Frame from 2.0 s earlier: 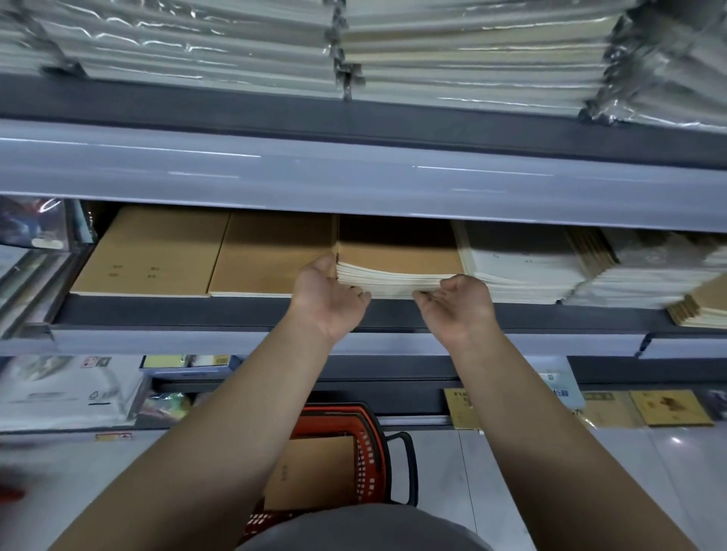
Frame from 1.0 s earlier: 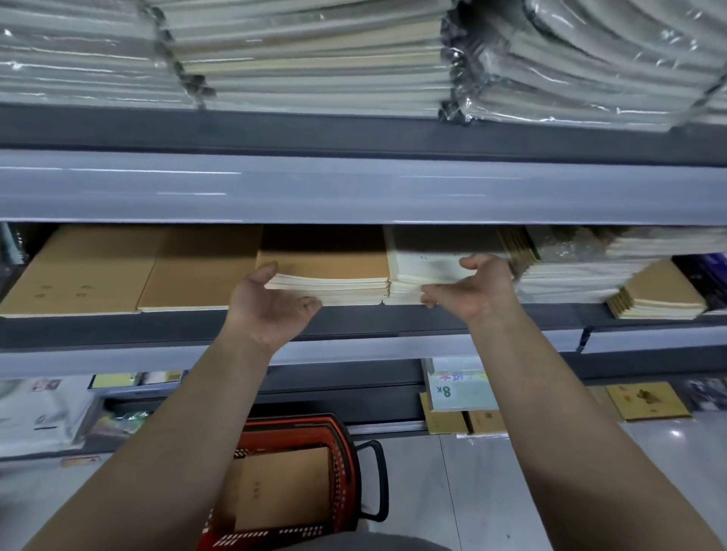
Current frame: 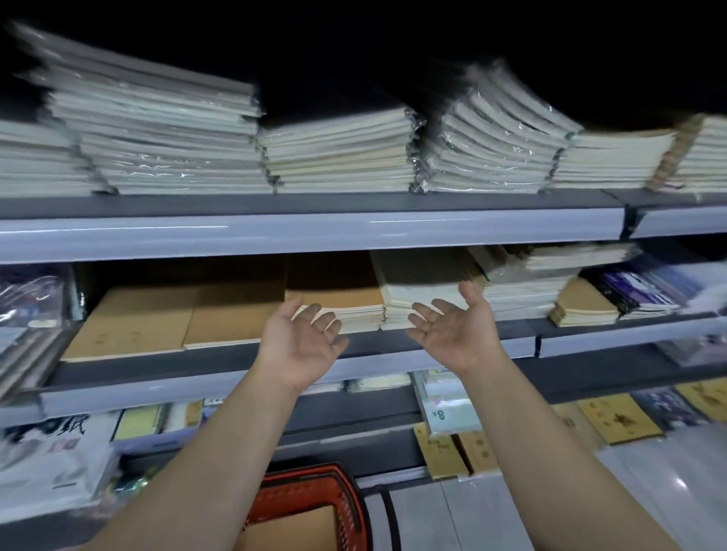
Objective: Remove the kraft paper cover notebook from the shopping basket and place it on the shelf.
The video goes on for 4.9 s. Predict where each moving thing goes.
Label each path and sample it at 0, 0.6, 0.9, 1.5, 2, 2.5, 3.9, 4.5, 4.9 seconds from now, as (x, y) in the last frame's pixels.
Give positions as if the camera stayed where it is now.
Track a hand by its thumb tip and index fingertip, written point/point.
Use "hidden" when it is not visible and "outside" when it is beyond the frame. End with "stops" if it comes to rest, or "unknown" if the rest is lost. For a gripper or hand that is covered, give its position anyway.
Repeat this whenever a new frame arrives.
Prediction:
left hand: (306, 294)/(331, 301) (367, 242)/(393, 238) (427, 169)/(448, 160) (455, 149)/(473, 147) (447, 160)/(461, 158) (334, 167)/(348, 173) (597, 162)/(621, 170) (597, 165)/(603, 172) (678, 169)/(697, 175)
right hand: (454, 284)/(431, 302) (531, 225)/(479, 241) (551, 178)/(542, 176) (489, 162)/(477, 170) (488, 172)/(478, 180) (364, 167)/(355, 173) (620, 166)/(603, 176) (616, 171)/(602, 178) (726, 163)/(712, 169)

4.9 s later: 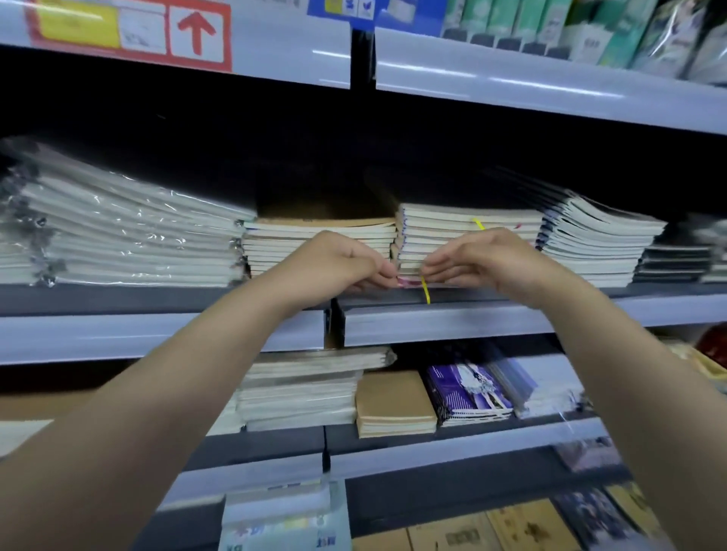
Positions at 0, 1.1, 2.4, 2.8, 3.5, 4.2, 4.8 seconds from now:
left hand: (375, 267)/(394, 275) (473, 271)/(494, 278) (559, 262)/(569, 269) (604, 273)/(632, 276) (541, 346)/(568, 353) (466, 396)/(479, 427) (450, 401)/(459, 408)
right hand: (446, 260)/(425, 266) (533, 277)/(507, 279) (598, 276)/(573, 276) (619, 276)/(610, 257) (570, 359)/(567, 341) (499, 394)/(483, 425) (512, 392)/(499, 408)

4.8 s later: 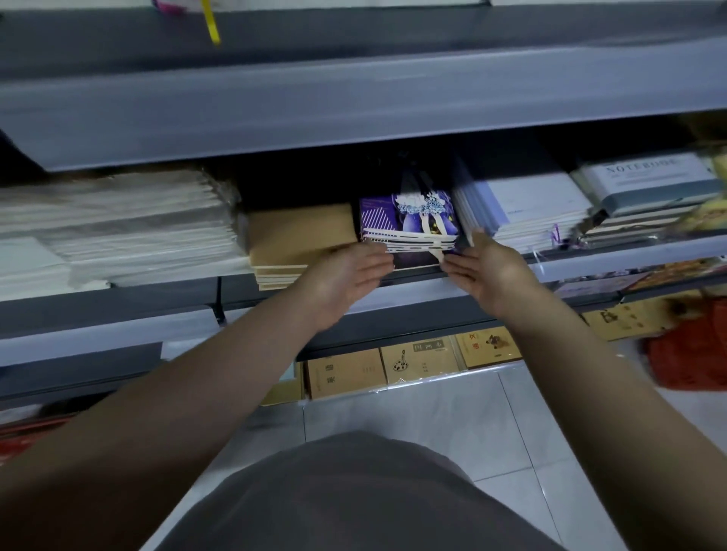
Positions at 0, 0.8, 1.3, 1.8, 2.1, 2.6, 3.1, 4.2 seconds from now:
left hand: (372, 244)/(388, 251) (374, 209)/(387, 194) (394, 235)/(392, 238) (393, 239)/(387, 244) (395, 287)/(395, 260) (371, 297)/(391, 257) (373, 283)/(390, 252) (372, 267)/(367, 261)
right hand: (470, 228)/(452, 247) (429, 223)/(448, 226) (441, 235)/(456, 231) (445, 238)/(459, 235) (438, 263)/(450, 245) (444, 265)/(455, 231) (454, 253)/(459, 235) (450, 257)/(466, 250)

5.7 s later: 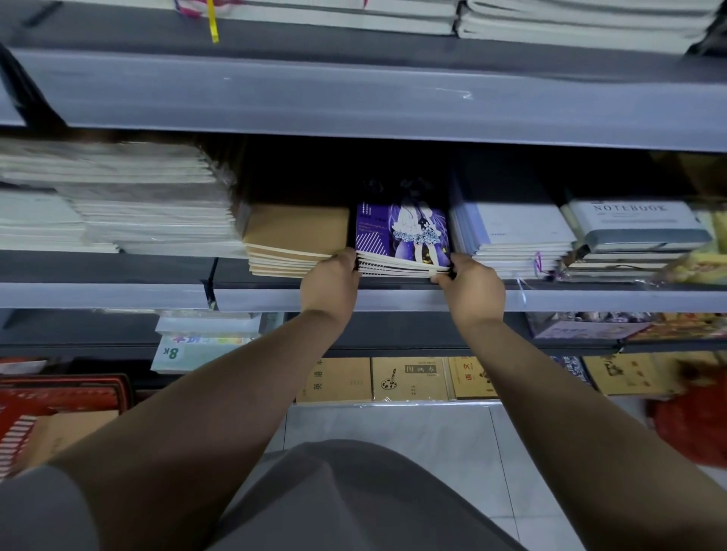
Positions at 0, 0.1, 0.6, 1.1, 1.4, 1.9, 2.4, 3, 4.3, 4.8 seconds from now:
left hand: (353, 267)/(350, 264) (353, 268)/(350, 266) (367, 263)/(357, 244) (306, 258)/(301, 233) (245, 260)/(238, 250) (243, 239)/(242, 272) (251, 226)/(247, 250) (245, 251)/(244, 259) (252, 253)/(230, 278) (258, 258)/(254, 273)
right hand: (436, 272)/(449, 267) (437, 272)/(448, 268) (443, 269)/(444, 261) (445, 270)/(449, 259) (335, 263)/(338, 250) (340, 244)/(329, 256) (335, 244)/(337, 255) (346, 250)/(342, 259) (361, 279)/(359, 281) (360, 276)/(358, 278)

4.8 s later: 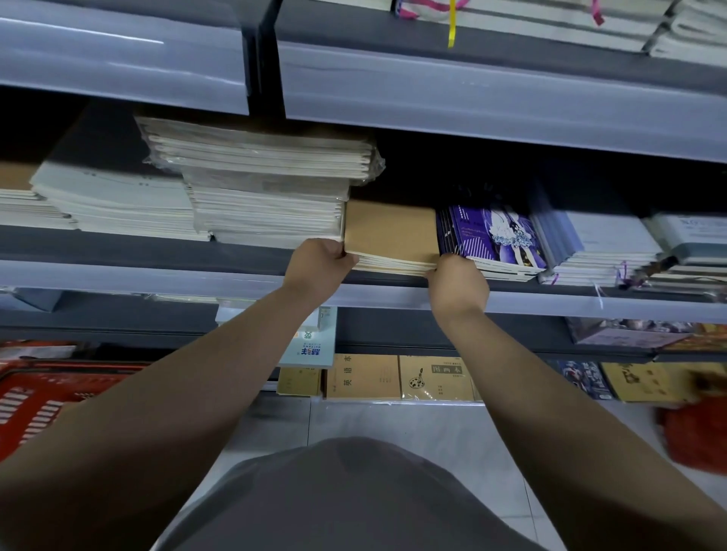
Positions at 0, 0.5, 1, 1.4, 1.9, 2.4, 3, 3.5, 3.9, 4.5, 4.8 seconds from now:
left hand: (353, 254)/(348, 268) (334, 269)/(338, 275) (337, 258)/(339, 256) (337, 260)/(340, 255) (335, 261)/(340, 254) (346, 259)/(343, 260) (337, 257)/(338, 260) (336, 246)/(339, 251) (343, 244)/(352, 233) (466, 245)/(469, 236) (461, 242)/(467, 242)
right hand: (446, 276)/(442, 278) (438, 271)/(442, 278) (444, 274)/(443, 280) (431, 270)/(440, 263) (426, 270)/(434, 275) (426, 273)/(428, 280) (433, 266)/(426, 274) (465, 267)/(460, 275) (496, 273)/(490, 283) (540, 258)/(534, 268) (531, 262)/(528, 268)

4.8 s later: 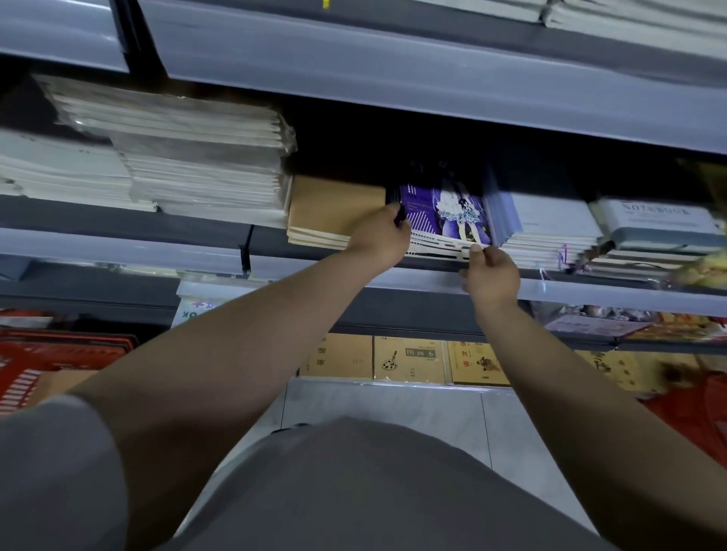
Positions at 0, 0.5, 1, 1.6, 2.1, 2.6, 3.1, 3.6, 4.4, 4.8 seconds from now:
left hand: (402, 221)/(411, 221) (397, 221)/(405, 199) (392, 234)/(405, 206) (389, 232)/(408, 210) (414, 250)/(412, 255) (410, 228)/(412, 248) (407, 228)/(410, 251) (404, 234)/(410, 243) (422, 247)/(425, 230) (414, 203)/(422, 228)
right hand: (474, 243)/(476, 250) (474, 234)/(471, 239) (452, 260)/(462, 241) (458, 256)/(459, 241) (457, 229)/(462, 230) (471, 231)/(467, 235) (469, 234)/(467, 239) (464, 231)/(464, 232) (439, 249)/(450, 220) (442, 248)/(455, 219)

